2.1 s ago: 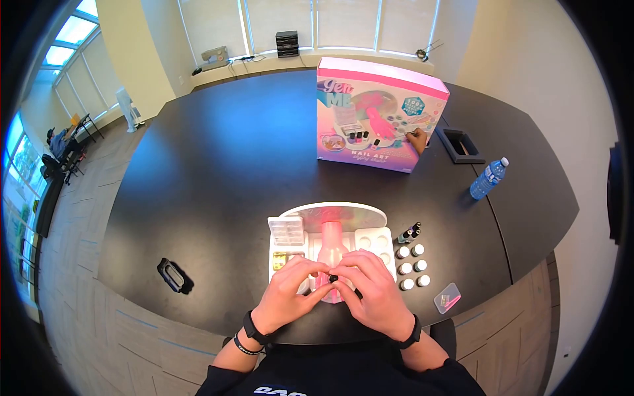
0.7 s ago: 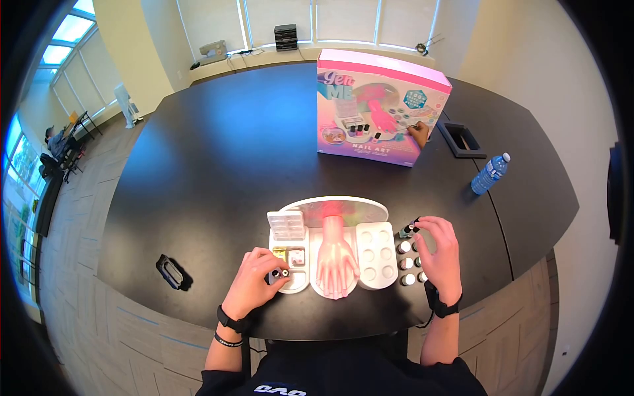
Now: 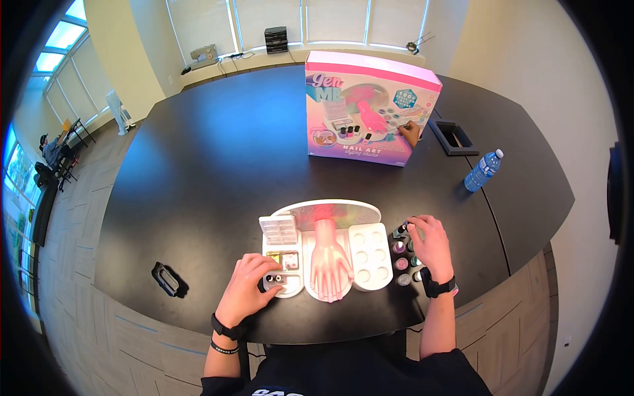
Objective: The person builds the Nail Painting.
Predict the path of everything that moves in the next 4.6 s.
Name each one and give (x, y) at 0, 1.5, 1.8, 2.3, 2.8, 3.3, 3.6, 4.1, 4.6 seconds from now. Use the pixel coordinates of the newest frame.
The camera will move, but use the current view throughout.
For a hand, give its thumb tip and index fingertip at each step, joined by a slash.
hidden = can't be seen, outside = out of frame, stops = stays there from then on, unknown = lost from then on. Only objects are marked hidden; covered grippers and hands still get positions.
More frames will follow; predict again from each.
purple nail polish bottle: hidden (345, 264) (332, 268) (305, 268) (288, 277) stops
left hand: (279, 285)/(278, 267) (331, 280)/(329, 254) (326, 279)/(326, 256) (307, 275)/(304, 260) (291, 283)/(291, 271) (289, 284)/(289, 272) (289, 285)/(288, 273) (287, 289)/(288, 267) (291, 277)/(286, 253)
right hand: (411, 224)/(410, 218) (361, 271)/(347, 253) (342, 285)/(323, 267) (350, 274)/(338, 250) (389, 254)/(385, 235) (410, 239)/(408, 222) (411, 234)/(411, 219) (406, 229)/(406, 220) (405, 232)/(407, 223)

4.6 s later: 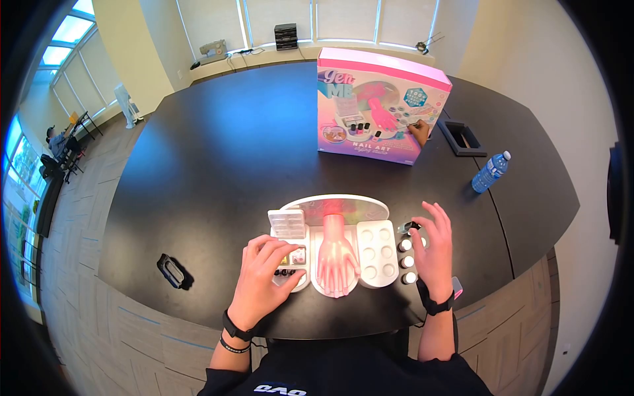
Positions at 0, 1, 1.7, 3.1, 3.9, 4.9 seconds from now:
teal nail polish bottle: (407, 228) (334, 272) (277, 281) (277, 282) hidden hidden
pale nail polish bottle: (416, 228) (416, 228) (416, 228) (416, 228) (347, 268) (309, 274)
left hand: (298, 271)/(294, 247) (331, 279)/(331, 256) (281, 286)/(283, 272) (279, 285)/(278, 275) (307, 283)/(304, 266) (311, 282)/(312, 265)
right hand: (413, 229)/(415, 221) (339, 279)/(335, 260) (423, 231)/(424, 218) (422, 226)/(423, 217) (354, 270)/(354, 256) (340, 273)/(340, 261)

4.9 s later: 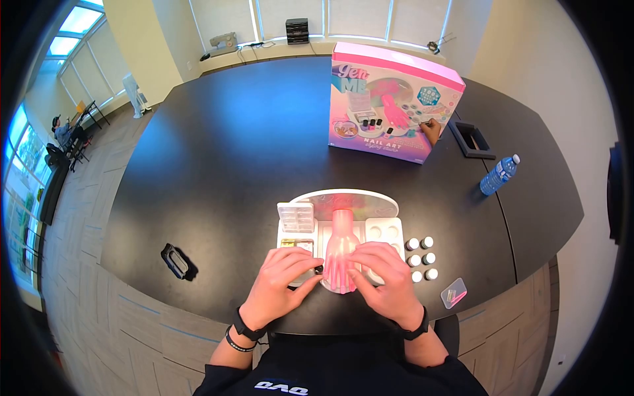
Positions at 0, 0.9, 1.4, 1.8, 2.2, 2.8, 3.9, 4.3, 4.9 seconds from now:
pale nail polish bottle: (319, 268) (299, 279) (296, 278) (294, 277) (294, 277) hidden (297, 274) stops
purple glitter jar: (412, 245) (412, 245) (412, 245) (412, 245) (412, 245) (414, 244) (397, 231) (381, 232) (376, 231)
left hand: (318, 277)/(320, 260) (300, 283)/(301, 274) (296, 281)/(297, 273) (297, 279)/(295, 272) (297, 281)/(294, 272) (298, 274)/(292, 270) (286, 265)/(279, 265) stops
right hand: (349, 269)/(350, 257) (373, 261)/(374, 253) (374, 263)/(375, 255) (377, 263)/(378, 255) (419, 245)/(419, 237) (416, 247)/(418, 237) (395, 234)/(398, 225) (380, 234)/(382, 228) (376, 234)/(379, 228)

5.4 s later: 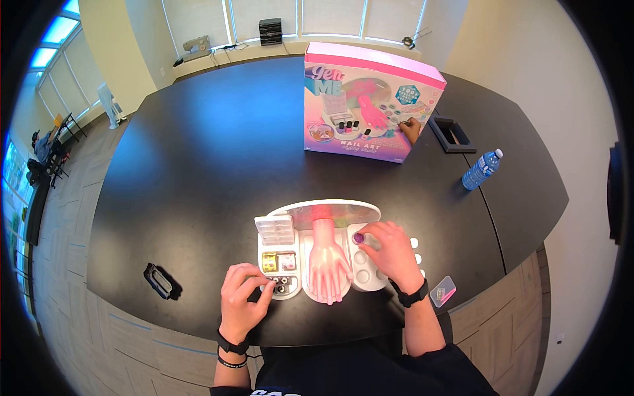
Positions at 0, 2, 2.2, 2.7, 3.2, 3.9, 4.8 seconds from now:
green glitter jar: (414, 244) (382, 236) (380, 235) stops
right hand: (361, 243)/(363, 233) (382, 242)/(383, 228) (379, 242)/(380, 228) (377, 242)/(377, 229) (379, 241)/(379, 227) (396, 248)/(397, 233) (402, 263)/(404, 257)

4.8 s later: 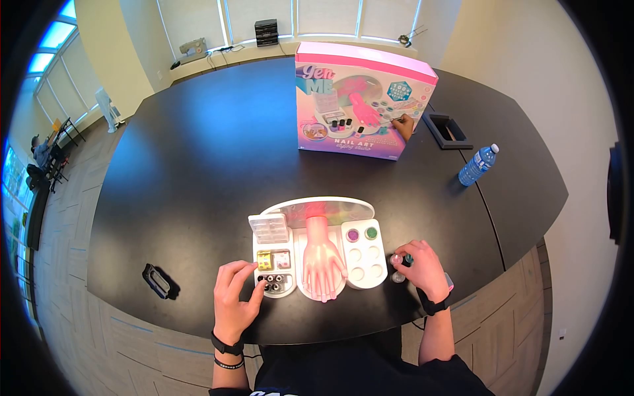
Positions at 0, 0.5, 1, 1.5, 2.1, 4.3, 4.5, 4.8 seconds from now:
pink glitter jar: (396, 259) (393, 250) (362, 253) (357, 254) stops
teal glitter jar: (408, 258) (408, 258) (408, 258) (408, 258) (408, 258) (376, 251) stops
right hand: (397, 260)/(399, 254) (394, 250)/(395, 243) (363, 255)/(363, 246) (356, 255)/(357, 249) (355, 256)/(356, 249) (376, 257)/(377, 243) stops

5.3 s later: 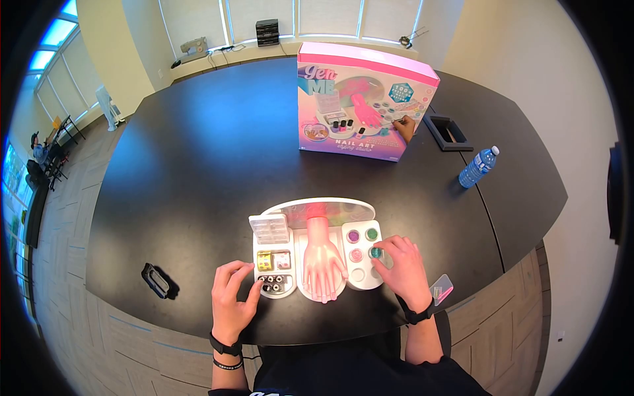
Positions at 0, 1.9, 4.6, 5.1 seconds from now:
silver glitter jar: hidden (375, 271) (358, 274) (358, 274)
right hand: (375, 257)/(377, 247) (374, 277)/(374, 265) (414, 276)/(416, 263) (405, 270)/(408, 257)

